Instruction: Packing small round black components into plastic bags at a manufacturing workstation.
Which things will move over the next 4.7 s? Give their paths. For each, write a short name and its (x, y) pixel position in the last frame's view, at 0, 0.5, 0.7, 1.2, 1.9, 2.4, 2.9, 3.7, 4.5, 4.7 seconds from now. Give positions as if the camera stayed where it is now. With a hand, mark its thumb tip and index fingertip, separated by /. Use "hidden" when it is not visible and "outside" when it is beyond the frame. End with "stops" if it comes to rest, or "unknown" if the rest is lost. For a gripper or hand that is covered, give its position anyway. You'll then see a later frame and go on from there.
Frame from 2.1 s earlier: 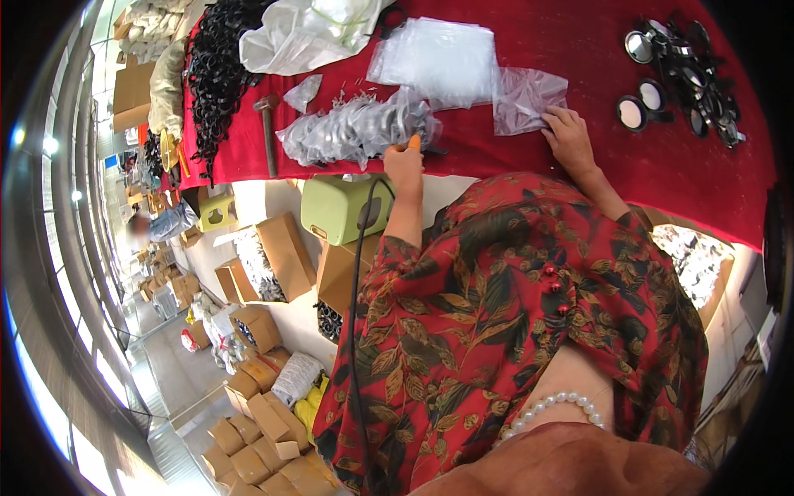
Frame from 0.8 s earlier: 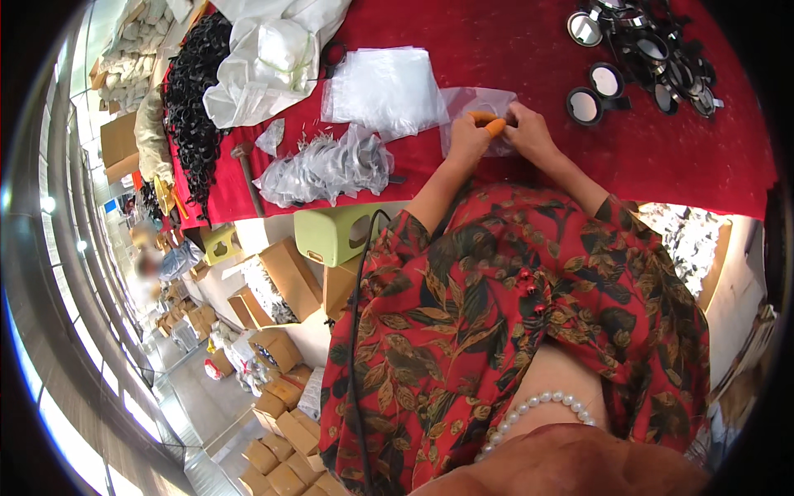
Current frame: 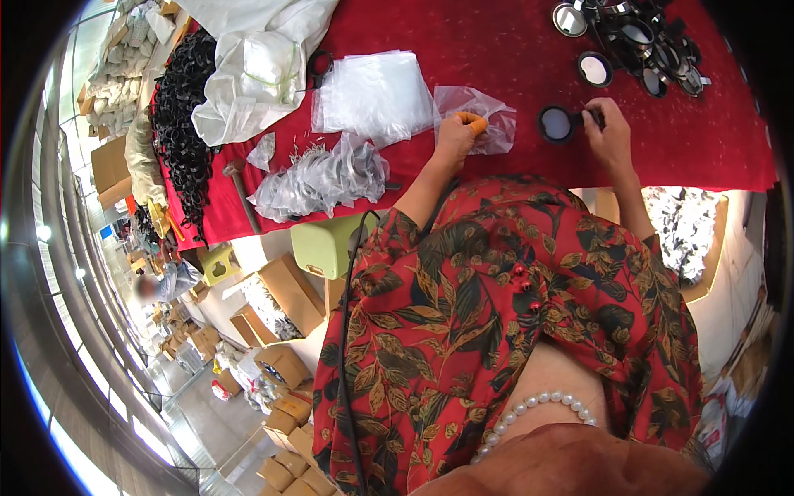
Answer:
round black mirror with handle: (557, 123) (501, 126) (487, 126) (477, 114) (404, 154) (376, 164) (370, 164) hidden hidden hidden
round black mirror with handle: (594, 69) (594, 69) (594, 69) (594, 69) (594, 69) (594, 69) (594, 69) (594, 69) (590, 72) (563, 78)
clear plastic bag: (476, 119) (463, 116) (471, 109) (476, 106) (402, 152) (375, 162) (370, 164) hidden hidden hidden
clear plastic bag: hidden hidden hidden hidden hidden hidden (381, 94) (468, 101) (489, 106) (488, 106)
left hand: (485, 121)/(483, 121) (486, 128)/(482, 126) (484, 135)/(481, 132) (442, 115)/(444, 112) (418, 184)/(415, 186) (392, 197)/(384, 193) (434, 121)/(433, 111) (494, 129)/(493, 121) (491, 96)/(488, 98) (492, 97)/(490, 97)
right hand: (588, 112)/(591, 107) (521, 154)/(527, 147) (510, 155)/(514, 147) (508, 141)/(511, 140) (431, 161)/(429, 160) (400, 185)/(399, 176) (440, 188)/(432, 169) (498, 95)/(499, 98) (590, 97)/(590, 84) (563, 109)/(563, 97)

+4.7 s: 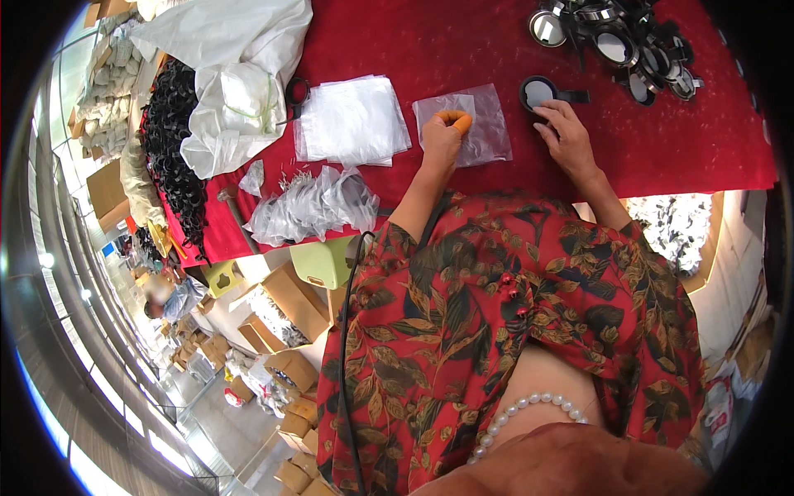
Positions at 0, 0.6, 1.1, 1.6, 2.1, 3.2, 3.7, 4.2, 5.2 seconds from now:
round black mirror with handle: (540, 94) (539, 95) (500, 118) (501, 110) (501, 110) (530, 81) (482, 130) (485, 139) (429, 135)
clear plastic bag: (465, 126) (467, 127) (458, 132) (461, 134) (459, 135) (462, 135) (461, 137) (461, 135) (445, 130)
left hand: (468, 117)/(467, 117) (474, 118)/(472, 116) (462, 115)/(458, 114) (460, 119)/(458, 118) (465, 130)/(463, 123) (467, 127)/(466, 125) (464, 124)/(466, 124) (467, 128)/(466, 121) (428, 144)/(435, 138)
right hand: (542, 125)/(541, 113) (571, 91)/(577, 81) (532, 126)/(536, 119) (515, 159)/(518, 149) (485, 135)/(491, 131) (538, 125)/(540, 117) (529, 167)/(526, 160) (519, 167)/(518, 166) (463, 174)/(463, 167)

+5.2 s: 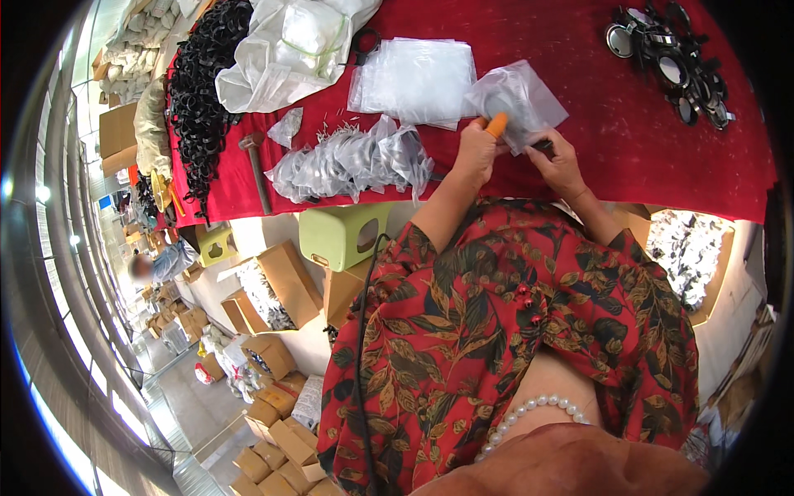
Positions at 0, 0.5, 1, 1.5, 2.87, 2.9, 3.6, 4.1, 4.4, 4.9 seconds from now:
round black mirror with handle: (502, 105) (454, 110) (434, 142) (416, 150) (426, 155) stops
round black mirror with handle: (619, 41) (619, 41) (619, 41) (619, 41) (619, 41) (619, 41) (601, 40) (611, 103) (618, 94) (558, 126)
clear plastic bag: (516, 105) (472, 120) (444, 142) (419, 153) (426, 156) stops
clear plastic bag: hidden hidden (435, 86) (493, 124) (529, 125) (529, 125) (520, 111) (518, 129) (521, 126) (515, 115)
left hand: (499, 115)/(503, 113) (468, 137)/(470, 133) (451, 163)/(440, 159) (425, 167)/(399, 173) (522, 112)/(514, 109) (521, 112)/(513, 107) (507, 103)/(503, 88) (524, 122)/(515, 108) (523, 116)/(513, 101) (525, 113)/(513, 94)
right hand: (529, 150)/(532, 142) (525, 133)/(523, 114) (482, 120)/(484, 102) (535, 123)/(538, 122) (599, 65)/(603, 52) (597, 67)/(601, 53) (598, 39)/(613, 31) (618, 140)/(629, 114) (602, 117)/(609, 110) (582, 163)/(583, 158)

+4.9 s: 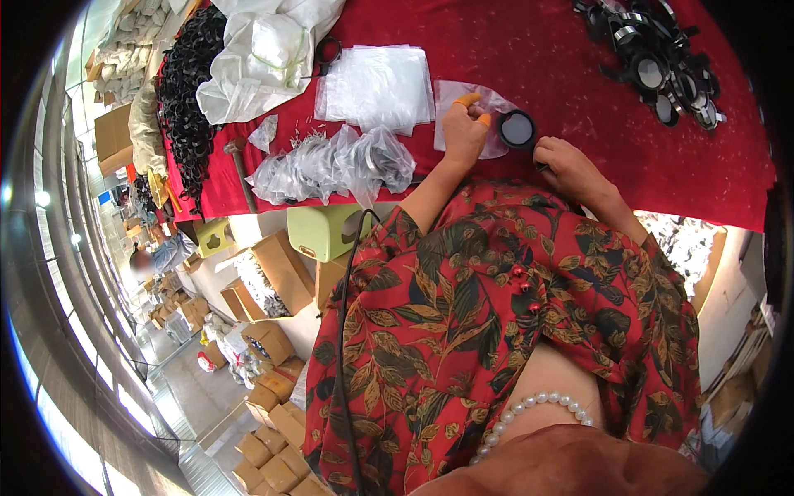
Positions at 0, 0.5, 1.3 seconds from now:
round black mirror with handle: (517, 129) (492, 125) (446, 140)
clear plastic bag: (475, 118) (462, 109) (444, 141)
left hand: (486, 115)/(474, 96) (486, 126)/(482, 108) (452, 162)/(449, 162)
right hand: (544, 167)/(543, 162) (522, 164)/(520, 161) (462, 169)/(463, 164)

